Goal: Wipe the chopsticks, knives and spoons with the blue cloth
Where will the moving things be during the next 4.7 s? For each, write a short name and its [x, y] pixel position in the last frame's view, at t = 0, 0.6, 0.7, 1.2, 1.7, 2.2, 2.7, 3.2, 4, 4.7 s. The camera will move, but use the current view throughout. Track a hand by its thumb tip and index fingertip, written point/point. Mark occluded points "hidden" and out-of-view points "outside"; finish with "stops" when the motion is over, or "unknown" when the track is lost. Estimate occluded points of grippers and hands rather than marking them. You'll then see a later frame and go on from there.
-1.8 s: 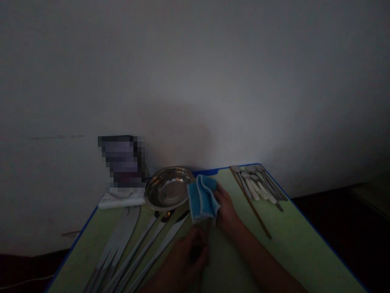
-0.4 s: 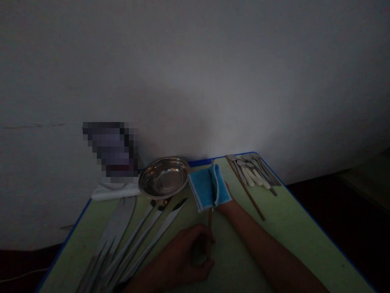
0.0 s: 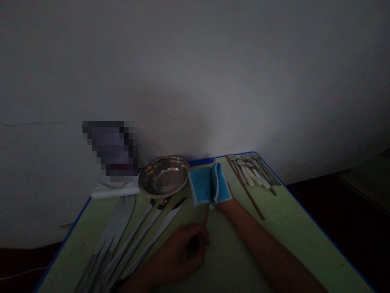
blue cloth: hidden [211, 185] [208, 185] [199, 188] [199, 188] [195, 191] [192, 193] [198, 187] [194, 191] [193, 192]
wooden chopstick: [207, 214] [211, 214] [210, 210] [209, 211] [207, 203] [207, 191] [201, 196] [205, 199] [203, 195] [204, 199]
left hand: [200, 252]/[207, 250] [205, 260]/[213, 241] [204, 251]/[211, 235] [200, 260]/[209, 259] [201, 231]/[199, 229] [196, 217]/[189, 217] [197, 223]/[192, 224] [199, 223]/[201, 215] [199, 223]/[202, 207] [198, 227]/[203, 211]

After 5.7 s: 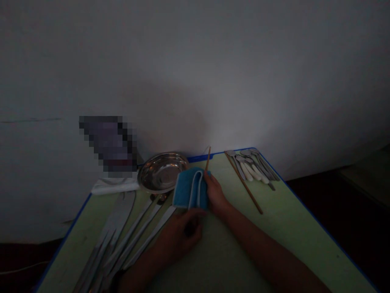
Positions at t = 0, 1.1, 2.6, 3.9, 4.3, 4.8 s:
blue cloth: [191, 189] [195, 186] [196, 187] [217, 175] [248, 174] [216, 235]
wooden chopstick: [202, 199] [203, 213] [201, 226] [193, 229] [189, 225] [203, 199]
left hand: [198, 227]/[205, 218] [204, 233]/[207, 238] [197, 250]/[207, 248] [194, 238]/[202, 240] [194, 238]/[197, 232] [213, 217]/[207, 222]
right hand: [204, 171]/[198, 174] [209, 170]/[202, 173] [210, 170]/[204, 173] [233, 164]/[225, 164] [262, 165]/[254, 164] [232, 189]/[218, 182]

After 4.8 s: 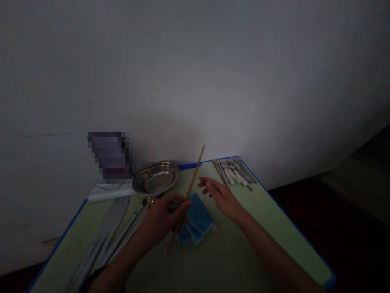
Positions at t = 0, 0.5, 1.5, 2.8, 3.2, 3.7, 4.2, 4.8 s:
blue cloth: [196, 221] [196, 221] [196, 221] [196, 221] [165, 229] [157, 227] [191, 194] [174, 175]
wooden chopstick: [188, 195] [220, 190] stops
steel table knife: [96, 236] [96, 236] [96, 236] [96, 236] [86, 252] [103, 220] [127, 180] [136, 180]
left hand: [192, 202]/[189, 209] [198, 202]/[201, 202] [152, 209]/[153, 211] [94, 237]/[99, 236] [96, 229]/[96, 232] [100, 202]/[103, 205] [132, 170]/[137, 172] [138, 179]/[149, 177]
right hand: [207, 183]/[199, 180] [217, 183]/[216, 185] [183, 205]/[181, 201] [175, 205]/[181, 209] [172, 213]/[178, 212] [168, 246]/[168, 231] [179, 198]/[188, 186] [182, 167]/[181, 164]

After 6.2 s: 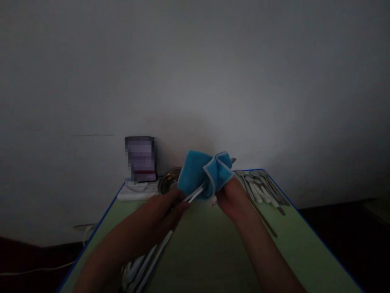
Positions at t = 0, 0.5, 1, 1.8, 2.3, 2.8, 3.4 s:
blue cloth: [205, 174] [195, 200] [208, 186] [204, 176] [224, 171] [201, 180] [220, 174]
steel table knife: [199, 190] [184, 187] [187, 182] [195, 189] [207, 200] [195, 192] [201, 194]
left hand: [188, 205]/[186, 212] [186, 206]/[189, 201] [185, 187]/[186, 193] [198, 191]/[197, 198] [201, 211]/[200, 216] [199, 197]/[199, 204] [194, 195]/[186, 214]
right hand: [212, 164]/[206, 162] [199, 182]/[195, 181] [215, 170]/[203, 172] [213, 170]/[208, 169] [231, 169]/[225, 166] [212, 177]/[203, 180] [229, 170]/[222, 170]

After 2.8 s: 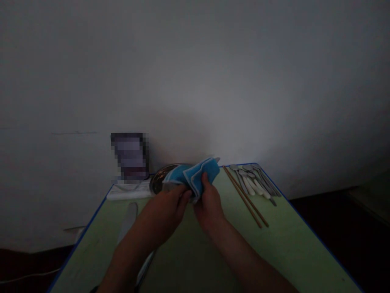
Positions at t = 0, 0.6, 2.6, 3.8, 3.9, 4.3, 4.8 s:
blue cloth: [193, 177] [212, 169] [220, 168] [231, 173] [232, 167] [231, 159] [236, 183]
steel table knife: [186, 189] [191, 191] hidden [202, 200] [202, 191] [207, 189] [208, 197]
left hand: [190, 194]/[191, 200] [183, 192]/[176, 211] unknown
right hand: [203, 172]/[194, 176] [221, 165]/[213, 165] [226, 164]/[224, 162] [239, 160]/[237, 168] [238, 159]/[235, 161] [238, 154]/[234, 152] [248, 161]/[241, 184]

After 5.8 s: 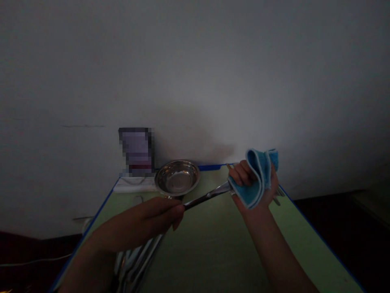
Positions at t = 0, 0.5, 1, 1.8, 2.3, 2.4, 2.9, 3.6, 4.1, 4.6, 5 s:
blue cloth: [254, 175] [226, 189] [247, 174] [251, 174] [230, 185] [229, 184] [251, 175] [249, 173] [241, 170] [223, 164] [220, 165]
steel table knife: [216, 191] [216, 194] [218, 190] [219, 191] [220, 195] [219, 195] [221, 193] [227, 186] [221, 193] [217, 188] [215, 189]
left hand: [184, 210]/[177, 226] [192, 210]/[184, 230] [189, 210]/[182, 227] [192, 212]/[183, 226] [206, 209]/[196, 228] [207, 207]/[196, 227] [195, 215]/[185, 232] [182, 220]/[185, 219] [190, 219]/[184, 226] stops
right hand: [270, 157]/[260, 177] [238, 164]/[230, 190] [259, 155]/[253, 175] [262, 154]/[255, 174] [240, 159]/[231, 181] [239, 159]/[231, 180] [265, 154]/[257, 175] [262, 154]/[255, 174] [252, 153]/[245, 169] [231, 160]/[229, 156] [218, 164]/[220, 155]

